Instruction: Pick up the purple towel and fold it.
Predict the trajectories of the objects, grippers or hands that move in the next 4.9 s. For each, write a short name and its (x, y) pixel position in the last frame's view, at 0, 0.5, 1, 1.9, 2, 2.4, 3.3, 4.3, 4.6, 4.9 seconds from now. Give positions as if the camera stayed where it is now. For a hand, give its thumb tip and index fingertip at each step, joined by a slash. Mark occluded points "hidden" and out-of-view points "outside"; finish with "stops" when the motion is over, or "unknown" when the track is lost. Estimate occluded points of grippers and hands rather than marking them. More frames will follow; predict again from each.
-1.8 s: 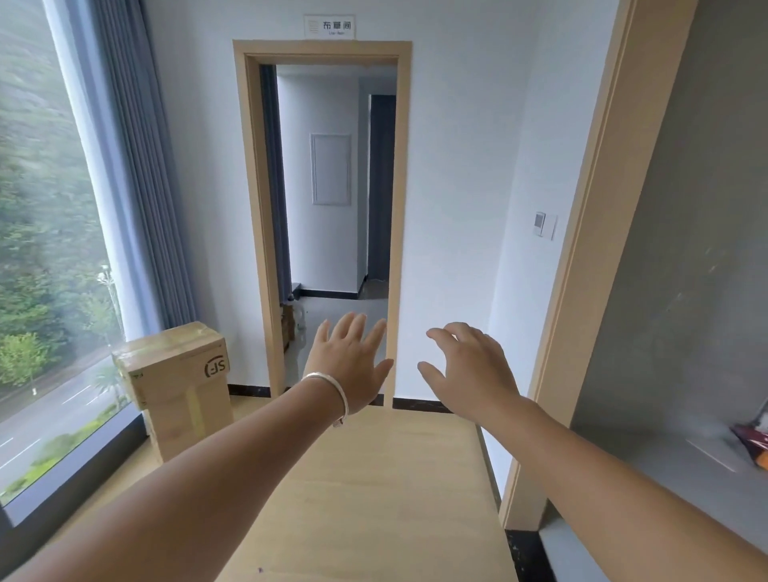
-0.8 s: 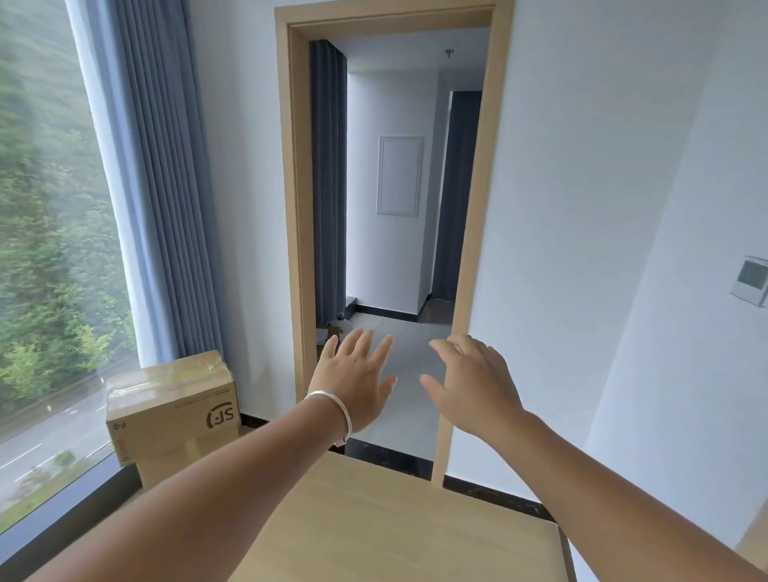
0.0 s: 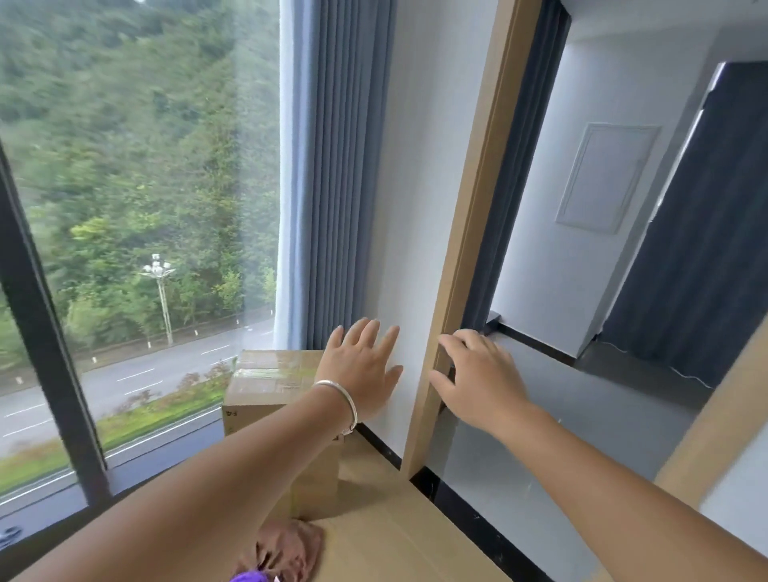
purple towel: (250, 577) (250, 577) (250, 577) outside outside outside outside outside outside outside
left hand: (402, 361)/(397, 319) (281, 349)/(266, 322) (232, 435)/(211, 419) outside outside outside outside outside outside outside
right hand: (430, 366)/(437, 332) (303, 351)/(300, 330) (270, 426)/(261, 408) outside/(231, 578) outside outside outside outside outside (187, 576)/(180, 581)

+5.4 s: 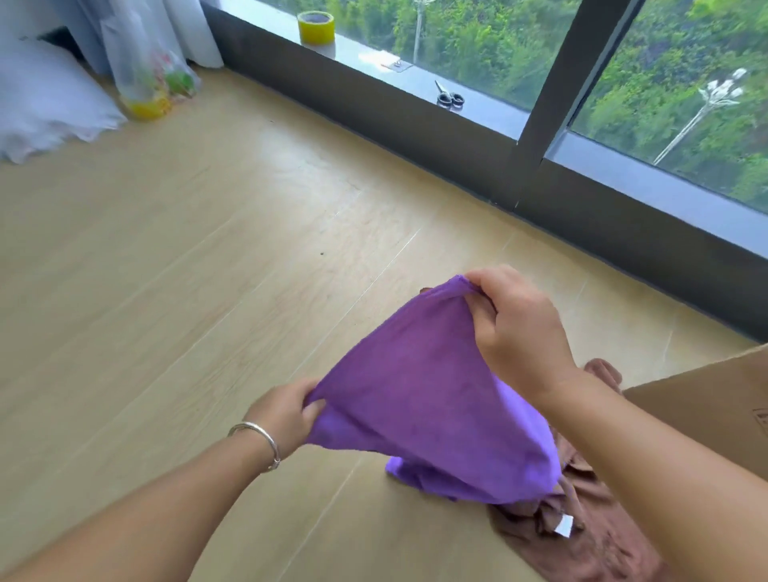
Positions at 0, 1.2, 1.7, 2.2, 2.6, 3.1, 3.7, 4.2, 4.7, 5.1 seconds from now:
purple towel: (438, 402) hidden hidden outside outside (218, 575) (249, 526) (254, 515) (252, 515) (219, 486)

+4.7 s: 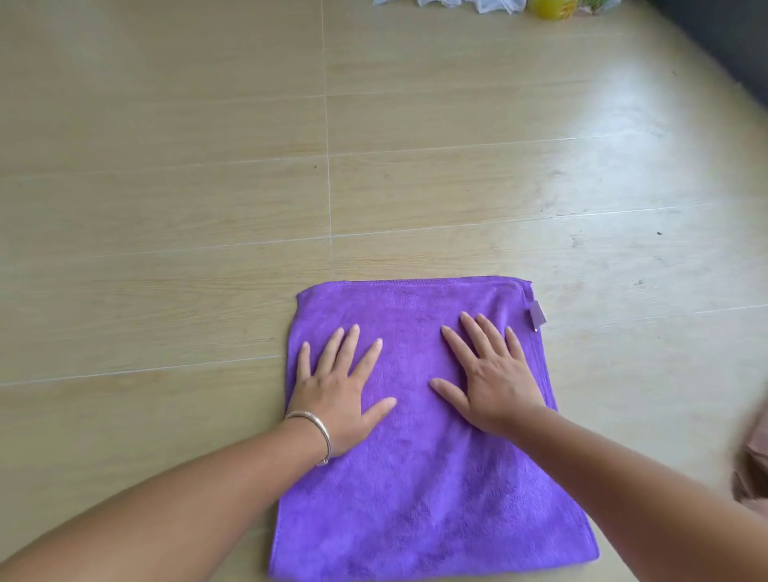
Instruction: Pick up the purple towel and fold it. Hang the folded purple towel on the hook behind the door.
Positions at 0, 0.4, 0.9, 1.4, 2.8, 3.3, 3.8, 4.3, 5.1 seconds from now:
purple towel: (422, 426) (410, 368) (409, 390) (410, 367) hidden hidden hidden hidden hidden
left hand: (392, 397)/(378, 336) (390, 337)/(380, 287) (335, 542)/(354, 479) (304, 471)/(302, 470) unknown
right hand: (432, 379)/(446, 326) (417, 342)/(431, 291) (468, 532)/(454, 471) (491, 465)/(500, 470) unknown

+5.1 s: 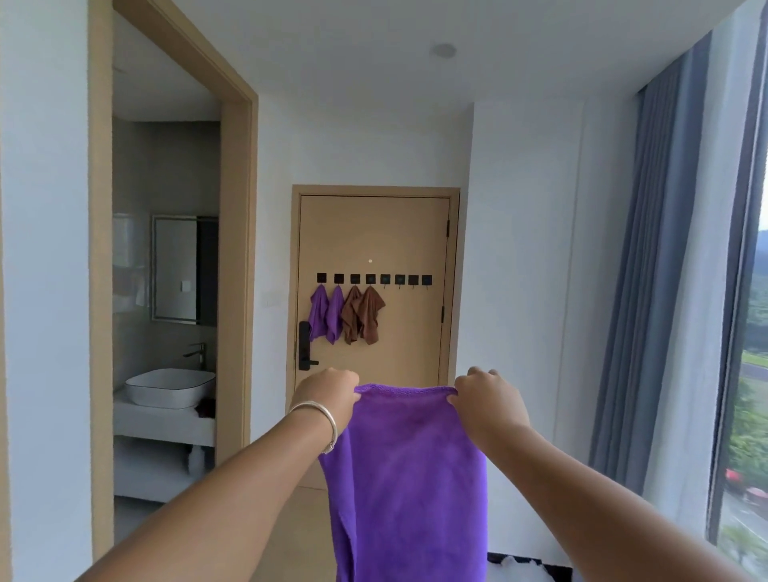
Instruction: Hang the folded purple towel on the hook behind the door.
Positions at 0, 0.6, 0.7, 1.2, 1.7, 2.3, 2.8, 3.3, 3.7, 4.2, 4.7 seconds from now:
purple towel: (406, 486) (384, 398) (388, 389) (384, 361) (367, 341) (376, 323) (380, 317) (379, 310) (380, 307) stops
left hand: (353, 384)/(342, 395) (371, 346)/(351, 349) (372, 338)/(355, 342) (366, 325)/(356, 329) (357, 310)/(351, 312) (364, 300)/(360, 303) (370, 294)/(369, 294) (365, 291)/(375, 290) (370, 286)/(379, 282) (376, 290)/(381, 290) (380, 293)/(382, 290)
right hand: (450, 386)/(457, 390) (419, 347)/(423, 352) (417, 341)/(422, 344) (397, 322)/(402, 328) (384, 309)/(388, 314) (388, 298)/(391, 302) (393, 293)/(394, 295) (393, 287)/(388, 287) (395, 285)/(390, 283) (396, 296)/(393, 293) (390, 289)/(389, 289)

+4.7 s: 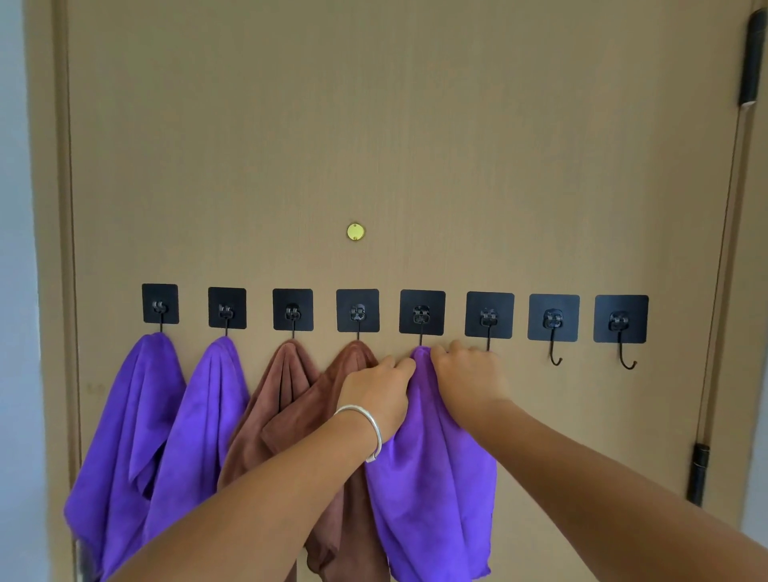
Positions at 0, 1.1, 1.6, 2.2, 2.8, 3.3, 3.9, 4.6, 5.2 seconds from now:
purple towel: (432, 468) (442, 462) (435, 467) (445, 462) (447, 460) (446, 459) (433, 469) (430, 470) (427, 453)
left hand: (401, 377)/(410, 359) (411, 392)/(419, 370) (407, 392)/(418, 366) (407, 394)/(417, 373) (407, 392)/(417, 374) (407, 393)/(417, 374) (402, 397)/(414, 376) (406, 453)/(412, 421) (360, 417)/(360, 387)
right hand: (449, 360)/(442, 354) (490, 349)/(480, 347) (471, 374)/(455, 370) (488, 342)/(475, 344) (487, 360)/(487, 365) (485, 354)/(495, 363) (466, 387)/(460, 357) (433, 444)/(429, 399) (373, 434)/(364, 389)

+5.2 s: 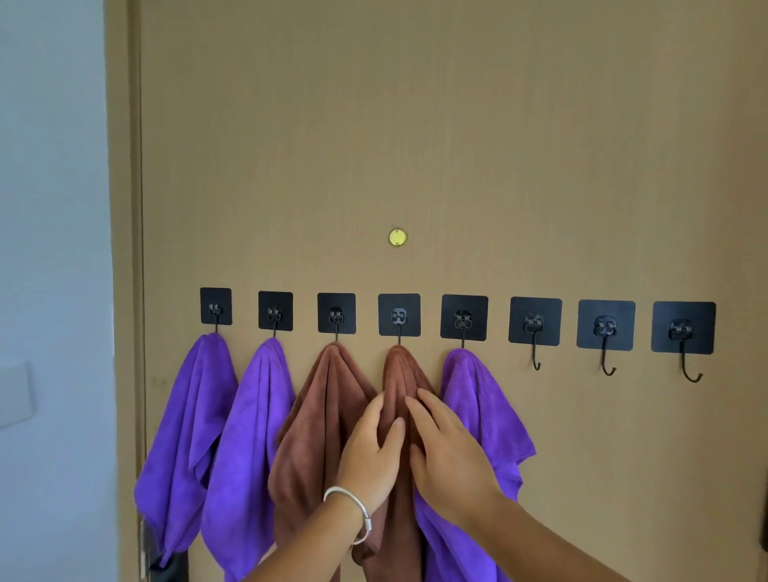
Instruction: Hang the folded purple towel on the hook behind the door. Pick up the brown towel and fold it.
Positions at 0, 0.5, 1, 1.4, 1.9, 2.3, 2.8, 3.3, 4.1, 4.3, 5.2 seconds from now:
left hand: (402, 420)/(403, 390) (390, 448)/(362, 394) (420, 469)/(408, 403) (538, 533)/(525, 438) unknown
right hand: (416, 437)/(407, 393) (433, 478)/(426, 430) (471, 495)/(483, 436) outside/(615, 523) unknown

